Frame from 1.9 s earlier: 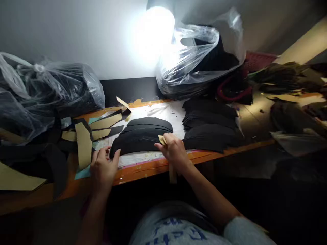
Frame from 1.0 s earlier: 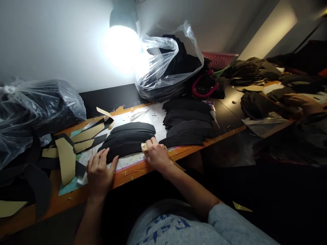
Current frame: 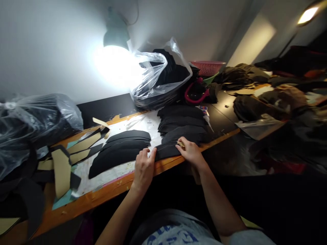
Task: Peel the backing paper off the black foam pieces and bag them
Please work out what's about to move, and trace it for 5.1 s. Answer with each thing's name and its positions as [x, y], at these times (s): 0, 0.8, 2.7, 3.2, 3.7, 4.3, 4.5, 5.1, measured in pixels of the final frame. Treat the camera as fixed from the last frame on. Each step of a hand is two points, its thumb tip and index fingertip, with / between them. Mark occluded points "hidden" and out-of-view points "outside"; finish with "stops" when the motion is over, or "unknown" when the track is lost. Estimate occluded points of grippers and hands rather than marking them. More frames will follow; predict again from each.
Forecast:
bunch of tan backing papers: [182, 145] [141, 163] [157, 186] [141, 177] [155, 162] [153, 165] [152, 163] [149, 159]
curved black fabric piece with foam: [168, 150] [176, 142] stops
curved black foam strip: [62, 174] [62, 174] [76, 189] [127, 187] [125, 169] [122, 167] [123, 167] [126, 166]
left hand: [149, 155]/[154, 149] [93, 167]/[87, 157] [39, 207]/[33, 214] [130, 189]/[129, 168] [109, 181]/[105, 176] [102, 172]/[100, 172] [102, 172]/[99, 172] [121, 180]/[116, 166]
right hand: [176, 146]/[177, 144] [138, 165]/[134, 157] [159, 149]/[162, 153] [128, 193]/[134, 188] [139, 157]/[148, 159] [142, 158]/[151, 161] [144, 158]/[149, 161] [140, 164]/[150, 161]

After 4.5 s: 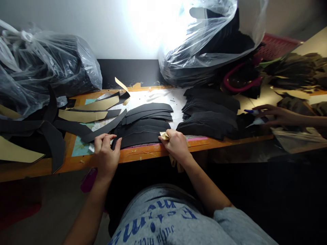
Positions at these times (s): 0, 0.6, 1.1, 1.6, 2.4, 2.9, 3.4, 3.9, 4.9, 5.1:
bunch of tan backing papers: [169, 143] [166, 139] [171, 139] [190, 152] [206, 151] [175, 159] [180, 168] [181, 165] [174, 178] [193, 160]
curved black foam strip: [139, 139] [143, 138] [140, 137] [151, 144] [187, 126] [190, 127] stops
curved black foam strip: [106, 128] [106, 128] [106, 128] [106, 128] [110, 124] [144, 155] [137, 156] [132, 158] [147, 162] [145, 152]
left hand: [119, 138]/[116, 137] [136, 150]/[133, 136] [120, 141]/[115, 134] [121, 147]/[119, 147] [105, 131]/[108, 124] [125, 151]/[132, 144] [133, 161]/[144, 155] [132, 166]/[142, 166] [136, 162]/[147, 161] [113, 156]/[116, 149]
right hand: [161, 136]/[166, 140] [156, 140]/[166, 141] [164, 142]/[169, 142] [183, 140]/[183, 140] [197, 134]/[196, 133] [158, 156]/[159, 156] [163, 142]/[160, 148] [163, 148]/[161, 149] [167, 139]/[163, 147] [209, 128]/[205, 135]

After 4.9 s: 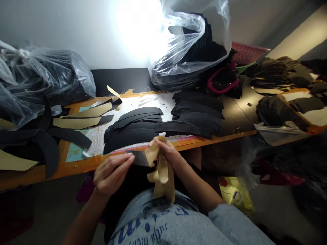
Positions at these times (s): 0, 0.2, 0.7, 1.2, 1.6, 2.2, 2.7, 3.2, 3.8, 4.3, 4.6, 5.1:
bunch of tan backing papers: [162, 174] [181, 158] [167, 161] [160, 152] [160, 152] [167, 149] [164, 144] [170, 156] [184, 136] [192, 134] [159, 153] [156, 180]
curved black foam strip: [134, 159] [135, 152] [132, 147] [131, 139] [131, 139] [124, 140] [133, 137] [134, 142] [174, 131] [185, 128] [193, 129] [193, 129]
curved black foam strip: [71, 135] [71, 135] [71, 135] [71, 135] [71, 135] [71, 135] [71, 135] [71, 135] [70, 137] [68, 139] [134, 144] [142, 170]
left hand: [127, 162]/[135, 159] [105, 159]/[108, 151] [107, 157]/[110, 149] [111, 143]/[111, 137] [112, 143]/[111, 137] [122, 149]/[104, 136] [115, 148]/[109, 137] [108, 149]/[106, 145] unknown
right hand: [154, 139]/[153, 146] [192, 127]/[191, 134] [152, 150]/[157, 149] [150, 135]/[156, 138] [150, 134]/[154, 136] [141, 145]/[138, 146] [154, 149]/[161, 149] [159, 138]/[165, 138] [179, 133]/[178, 123] [183, 133]/[188, 119] [148, 151]/[147, 147] [144, 156]/[148, 156]

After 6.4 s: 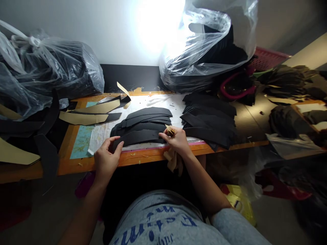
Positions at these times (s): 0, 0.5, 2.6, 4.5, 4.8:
bunch of tan backing papers: [172, 150] [169, 149] [203, 138] [176, 122] [177, 122]
curved black foam strip: [139, 137] [139, 137] [193, 136] hidden hidden
curved black foam strip: [48, 158] [48, 158] [68, 151] [82, 173] [92, 173]
stack of curved black fabric pieces: [144, 120] [144, 120] [144, 120] [137, 124] [137, 125]
left hand: [122, 141]/[118, 138] [121, 140]/[118, 136] [65, 156]/[61, 148] [83, 160]/[84, 157] [97, 158]/[97, 156]
right hand: [159, 133]/[166, 137] [159, 136]/[168, 140] [192, 135]/[196, 135] [152, 122]/[153, 113] [151, 123]/[153, 115]

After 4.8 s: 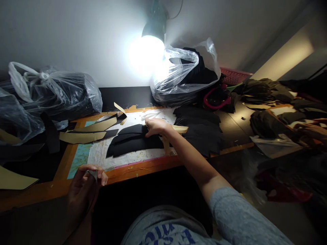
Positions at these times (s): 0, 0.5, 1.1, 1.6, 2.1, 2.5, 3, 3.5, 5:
bunch of tan backing papers: [170, 133] [174, 148] [187, 167] [174, 176] [177, 163] [177, 162] [181, 152] [173, 155] [167, 164]
curved black foam strip: [92, 187] [99, 189] [112, 206] [143, 171] [148, 155] [152, 154] [151, 153] [145, 155] hidden
curved black foam strip: [85, 137] [85, 137] [85, 137] [85, 137] [85, 137] [85, 137] [85, 137] [85, 137] [124, 165]
stack of curved black fabric pieces: [133, 140] [128, 145] [136, 146] stops
left hand: [96, 173]/[96, 171] [103, 178]/[97, 171] [122, 179]/[123, 161] [146, 176]/[147, 151] [130, 159]/[130, 155] [135, 157]/[136, 152] [135, 158]/[131, 149] [137, 171]/[131, 154] [143, 157]/[150, 154]
right hand: [146, 136]/[147, 128] [147, 149]/[149, 139] [154, 167]/[150, 150] [162, 166]/[166, 169] [165, 151]/[171, 155] [167, 152]/[171, 155] [173, 150]/[181, 154] [166, 156]/[167, 153] [154, 160]/[155, 161]

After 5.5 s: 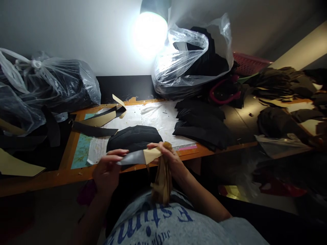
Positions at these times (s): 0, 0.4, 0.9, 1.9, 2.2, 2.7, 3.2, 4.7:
bunch of tan backing papers: [162, 177] [180, 175] [177, 166] [174, 164] [173, 165] [172, 164] [172, 159] [191, 161]
curved black foam strip: [132, 159] [106, 176] [148, 159] [149, 152] [147, 152] [145, 152] [142, 153] hidden
curved black foam strip: [95, 130] [95, 130] [95, 130] [95, 130] [95, 130] [95, 130] [95, 130] [106, 141]
left hand: [122, 159]/[121, 159] [108, 158]/[109, 153] [137, 164]/[132, 152] [132, 163]/[129, 160] [128, 159]/[125, 158] [127, 158]/[126, 158] [149, 162]/[151, 148] [118, 147]/[124, 137]
right hand: [160, 147]/[159, 152] [164, 161]/[165, 157] [165, 150]/[169, 154] [167, 142]/[173, 146] [165, 145]/[171, 148] [164, 145]/[171, 149] [161, 146]/[169, 148] [180, 140]/[180, 141]

